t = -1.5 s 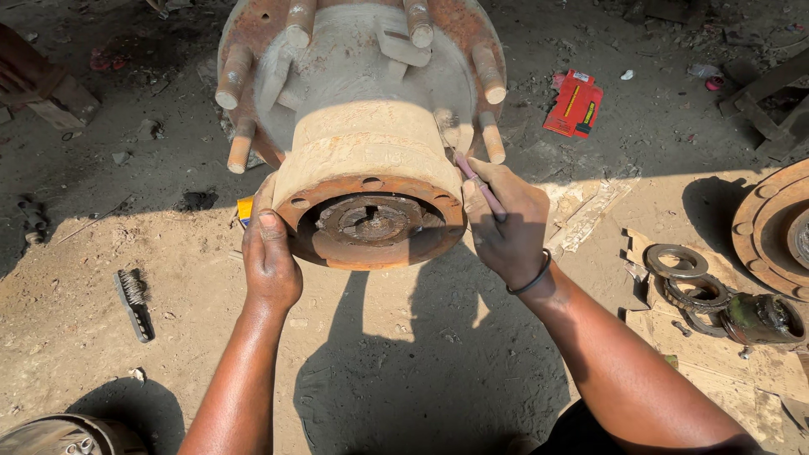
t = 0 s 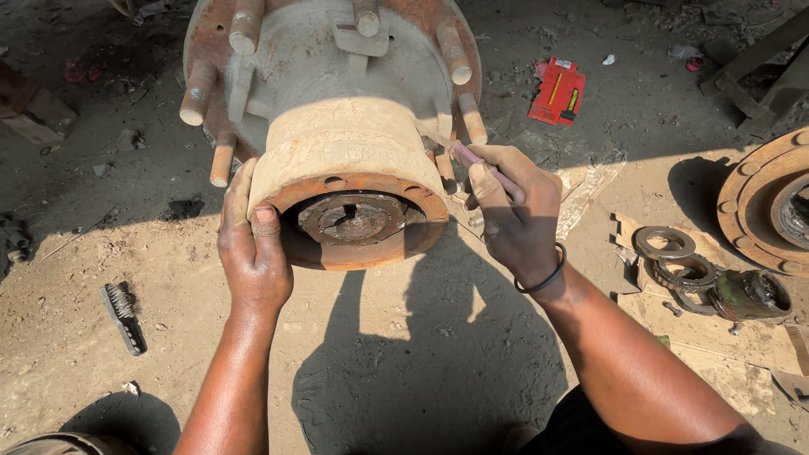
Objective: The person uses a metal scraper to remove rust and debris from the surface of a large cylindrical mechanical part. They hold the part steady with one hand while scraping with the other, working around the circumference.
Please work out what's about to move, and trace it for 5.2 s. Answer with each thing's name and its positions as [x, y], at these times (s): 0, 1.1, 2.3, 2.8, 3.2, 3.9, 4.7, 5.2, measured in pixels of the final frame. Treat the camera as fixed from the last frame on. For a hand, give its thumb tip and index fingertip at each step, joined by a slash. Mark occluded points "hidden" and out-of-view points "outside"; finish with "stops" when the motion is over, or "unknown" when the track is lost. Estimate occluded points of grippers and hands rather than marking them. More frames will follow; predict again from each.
metal scraper with purple handle: [471, 159] [452, 128] [489, 147] [482, 159] [485, 172] [465, 153] [439, 154] [442, 148]
right hand: [469, 164]/[459, 148] [447, 148]/[445, 118] [490, 140]/[469, 144] [492, 160]/[479, 158] [480, 168]/[474, 159] [478, 165]/[469, 143] [452, 176]/[447, 159] [446, 167]/[444, 160]

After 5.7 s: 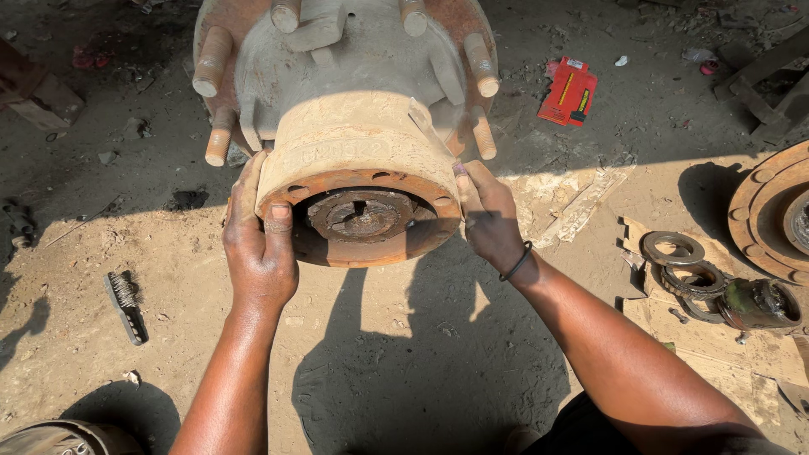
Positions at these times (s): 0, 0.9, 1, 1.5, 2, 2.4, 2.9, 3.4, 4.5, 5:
metal scraper with purple handle: [451, 158] [451, 157] [452, 161] [449, 157] [463, 153] [463, 155] [471, 153] [456, 144] [456, 151] [432, 128]
left hand: [282, 202]/[262, 161] [282, 203]/[262, 162] [282, 203]/[260, 161] [274, 206]/[257, 166] [278, 211]/[259, 174] [279, 213]/[263, 176] [279, 214]/[259, 177] [300, 154]/[289, 124] [354, 104]/[334, 100] [305, 85]/[302, 83]
right hand: [457, 174]/[449, 175] [455, 179]/[450, 177] [458, 175]/[451, 183] [455, 174]/[454, 185] [465, 170]/[472, 169] [463, 171]/[474, 172] [469, 171]/[476, 173] [468, 161]/[470, 150] [469, 179]/[461, 142] [446, 157]/[435, 122]

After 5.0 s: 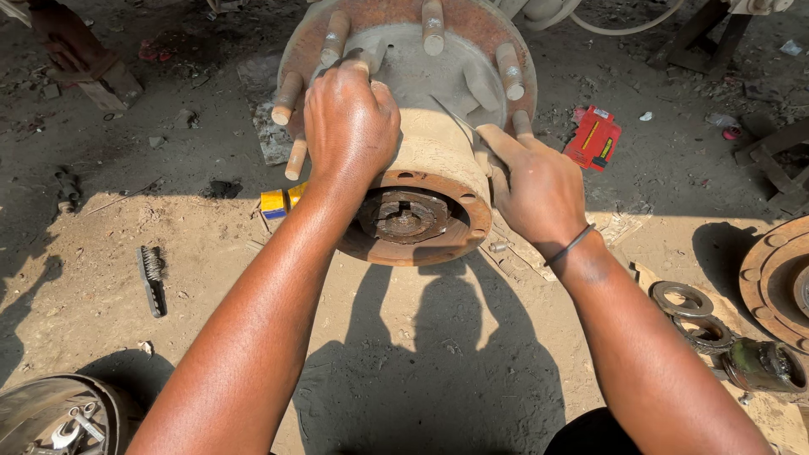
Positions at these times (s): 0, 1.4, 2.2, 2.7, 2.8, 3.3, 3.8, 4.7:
metal scraper with purple handle: [475, 138] hidden hidden [411, 96] [412, 97] [419, 103] [420, 125] [469, 144]
left hand: [369, 87]/[365, 85] [327, 64]/[330, 66] [323, 69]/[321, 54] [328, 73]/[323, 61] [331, 75]/[332, 75] [357, 52]/[351, 85] [377, 51]/[367, 81] [401, 74]/[383, 71]
right hand: [485, 165]/[479, 133] [425, 89]/[396, 68] [467, 97]/[428, 67] [447, 94]/[414, 72] [447, 95]/[414, 72] [435, 120]/[418, 99] [452, 139]/[427, 114] [483, 155]/[473, 116]

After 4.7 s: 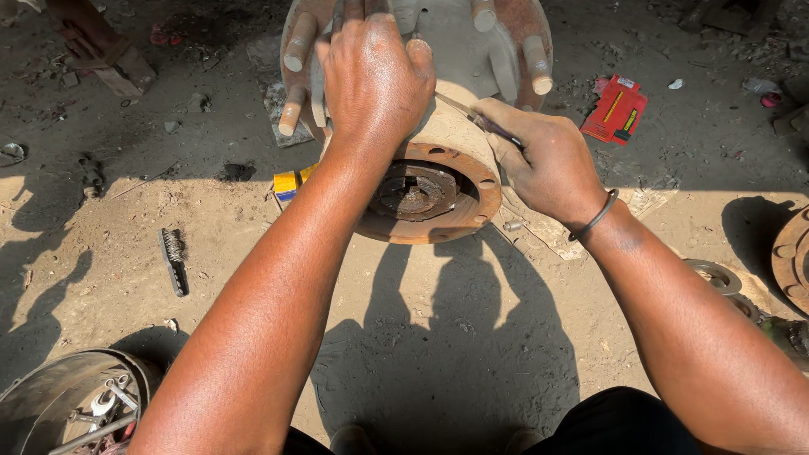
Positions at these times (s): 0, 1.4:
metal scraper with purple handle: [479, 120] [497, 110]
right hand: [494, 131]/[483, 90] [505, 135]/[503, 104]

